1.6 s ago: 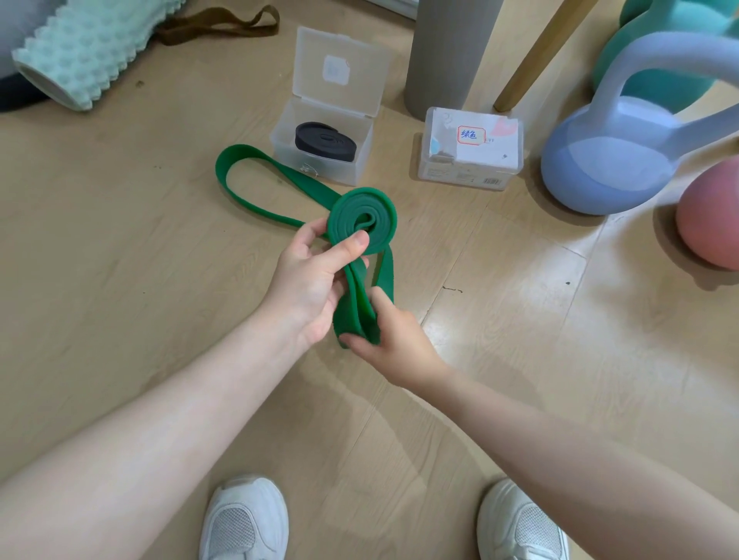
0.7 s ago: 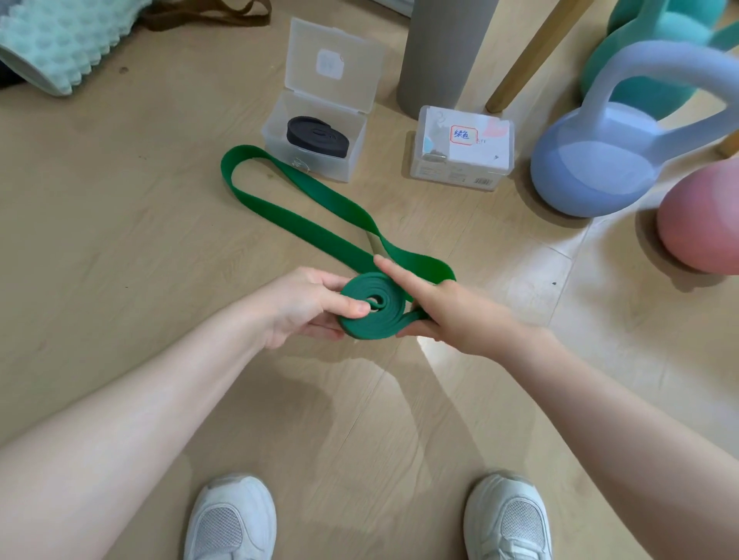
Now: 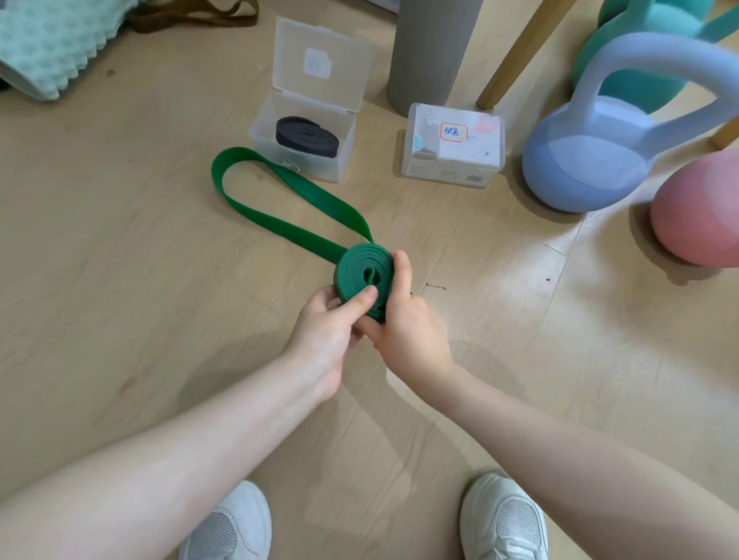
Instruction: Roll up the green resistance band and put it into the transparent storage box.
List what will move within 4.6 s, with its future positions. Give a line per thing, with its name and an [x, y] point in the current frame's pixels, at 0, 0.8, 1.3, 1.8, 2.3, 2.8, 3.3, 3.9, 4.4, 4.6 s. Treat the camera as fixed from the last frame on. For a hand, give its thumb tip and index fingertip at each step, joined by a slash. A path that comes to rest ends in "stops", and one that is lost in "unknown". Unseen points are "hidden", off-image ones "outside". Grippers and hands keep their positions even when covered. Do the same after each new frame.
green resistance band: [365, 274] [397, 204] [451, 179] [345, 214] [334, 244] [357, 281] [355, 265] [372, 280] [351, 272] [356, 281]
left hand: [374, 291]/[363, 282] [395, 216]/[390, 197] [458, 187]/[447, 177] [348, 226]/[341, 208] [331, 256]/[324, 242] [352, 280]/[354, 274] [348, 274]/[337, 268] [367, 281]/[354, 260] [344, 282]/[346, 276] [356, 299]/[355, 290]
right hand: [351, 305]/[395, 243] [487, 240]/[501, 227] [514, 254]/[543, 236] [342, 272]/[357, 228] [359, 281]/[366, 223] [356, 322]/[363, 253] [327, 297]/[383, 251] [388, 323]/[382, 228] [338, 314]/[367, 253] [336, 316]/[375, 271]

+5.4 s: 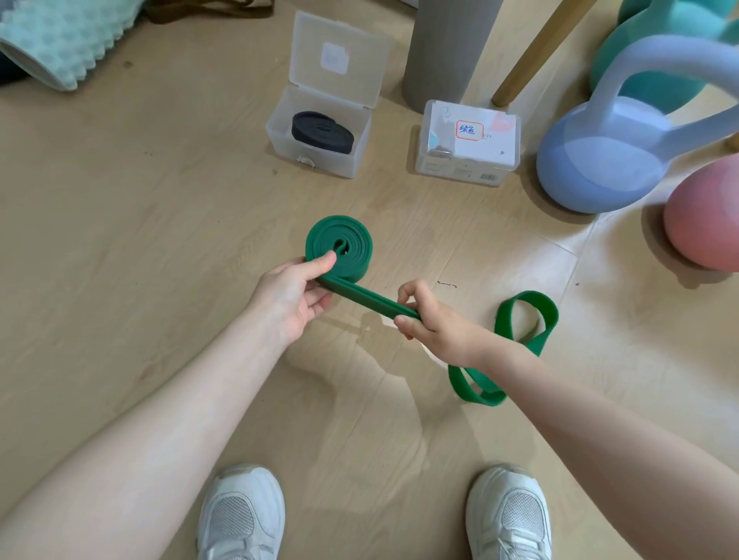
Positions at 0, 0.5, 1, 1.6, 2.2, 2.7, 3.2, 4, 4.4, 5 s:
green resistance band: [339, 249] [374, 312] [374, 251] [357, 252] [381, 302] [388, 262] [363, 266] [352, 286] [367, 300] [364, 236]
left hand: [337, 258]/[330, 254] [366, 316]/[371, 303] [374, 268]/[371, 258] [352, 265]/[346, 251] [370, 308]/[380, 289] [371, 275]/[363, 272] [362, 286]/[341, 274] [343, 303]/[331, 293] [352, 304]/[358, 301] [368, 253]/[355, 245]
right hand: [395, 318]/[400, 309] [395, 337]/[379, 263] [372, 292]/[401, 234] [381, 318]/[392, 274] [399, 347]/[393, 256] [374, 306]/[396, 254] [346, 324]/[397, 245] [394, 309]/[390, 249] [383, 339]/[380, 247] [348, 278]/[387, 230]

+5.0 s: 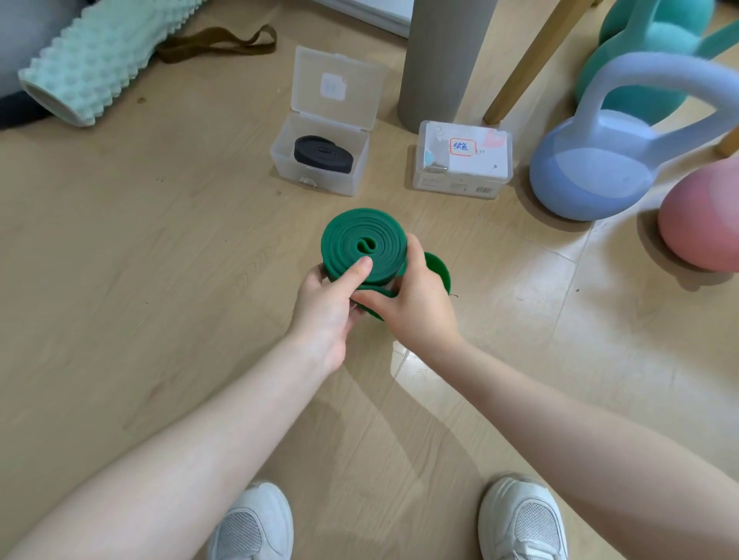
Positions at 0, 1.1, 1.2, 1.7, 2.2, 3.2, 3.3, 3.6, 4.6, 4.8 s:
green resistance band: [365, 247] [336, 230] [337, 229] [358, 286] [369, 294] [351, 258] [347, 265] [364, 273] stops
left hand: [369, 263]/[357, 256] [331, 253]/[327, 235] [330, 253]/[322, 234] [346, 300]/[346, 286] [355, 294]/[358, 287] [343, 279]/[324, 267] [337, 282]/[320, 270] [342, 289]/[336, 269] [363, 299]/[359, 292] [364, 301]/[350, 290]
right hand: [350, 287]/[386, 241] [377, 295]/[371, 292] [370, 302]/[362, 291] [389, 325]/[407, 229] [376, 343]/[387, 260] [387, 316]/[377, 300] [389, 316]/[376, 304] [390, 314]/[404, 242] [353, 317]/[391, 250] [355, 330]/[395, 249]

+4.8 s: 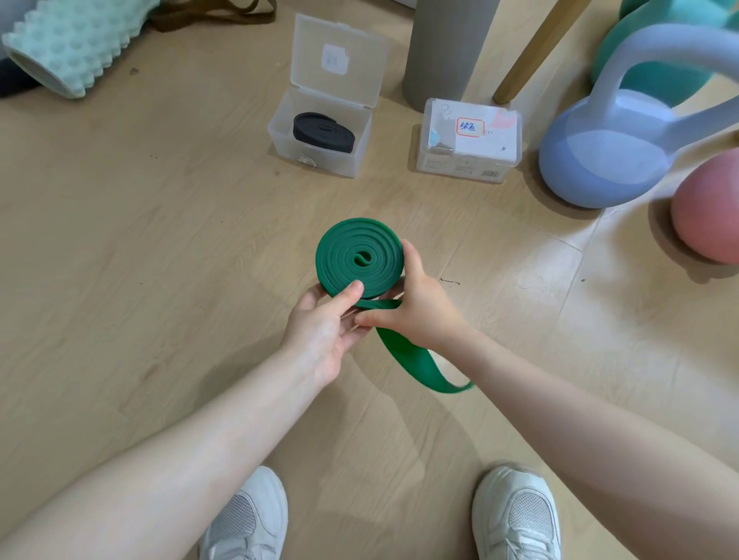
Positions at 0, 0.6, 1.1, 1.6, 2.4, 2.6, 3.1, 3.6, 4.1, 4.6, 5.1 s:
green resistance band: [360, 260] [309, 237] [311, 247] [327, 246] [332, 256] [362, 277] [372, 323] [371, 277] [348, 257] [330, 248] [257, 161]
left hand: [362, 287]/[348, 275] [315, 262]/[307, 256] [317, 270]/[315, 271] [326, 271]/[318, 262] [328, 279]/[321, 272] [349, 295]/[343, 278] [357, 316]/[369, 299] [362, 300]/[344, 285] [329, 270]/[329, 265] [301, 254]/[309, 255] [249, 199]/[260, 137]
right hand: [352, 317]/[396, 234] [412, 313]/[430, 312] [431, 287]/[417, 289] [436, 299]/[427, 301] [398, 295]/[400, 287] [407, 303]/[423, 281] [385, 365]/[382, 268] [352, 323]/[410, 245] [373, 308]/[381, 288] [322, 313]/[381, 178] [223, 204]/[315, 163]

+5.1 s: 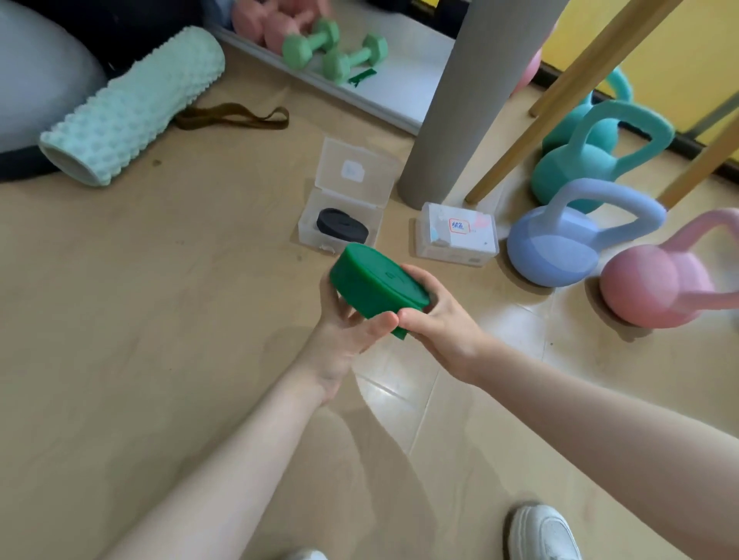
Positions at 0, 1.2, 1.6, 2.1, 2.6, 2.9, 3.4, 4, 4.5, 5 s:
green resistance band: [378, 285] [429, 252] [434, 265] [422, 270] [443, 241] [428, 245] [467, 272] [454, 277] stops
transparent storage box with red-bordered label: [457, 233] [459, 232] [452, 250] [453, 254] [465, 242] [463, 254] [464, 257] [456, 265] stops
left hand: [407, 325]/[365, 262] [450, 261]/[407, 232] [462, 273]/[411, 248] [443, 278]/[397, 249] [460, 259]/[427, 213] [444, 264]/[413, 216] [477, 295]/[458, 246] [461, 288]/[449, 271] [454, 304]/[444, 290] [447, 300]/[445, 286]
right hand: [388, 329]/[390, 274] [473, 259]/[464, 247] [451, 268]/[451, 254] [469, 220]/[466, 220] [447, 251]/[445, 245] [451, 289]/[445, 289] [472, 259]/[473, 252] [468, 265]/[466, 267] [462, 295]/[458, 261] [457, 293]/[460, 269]

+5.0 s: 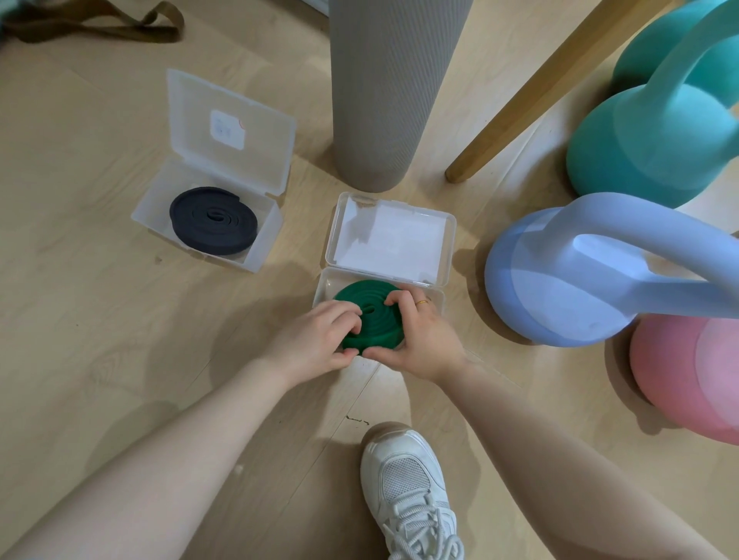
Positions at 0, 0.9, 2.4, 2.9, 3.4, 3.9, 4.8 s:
green resistance band: [369, 314] [375, 303] [380, 298] [376, 295] [374, 296] [372, 297] [382, 300]
transparent storage box with red-bordered label: [382, 293] [391, 289] [394, 284] stops
left hand: [349, 355]/[349, 335] [352, 331]/[342, 306] [321, 324]/[336, 324] [337, 338]/[338, 323] [360, 318]/[368, 251] [360, 314]/[367, 252] [340, 344]/[348, 332]
right hand: [360, 352]/[388, 303] [361, 332]/[397, 290] [383, 337]/[397, 323] [357, 328]/[410, 267] [357, 331]/[402, 267] [359, 333]/[395, 271] [378, 350]/[368, 315]

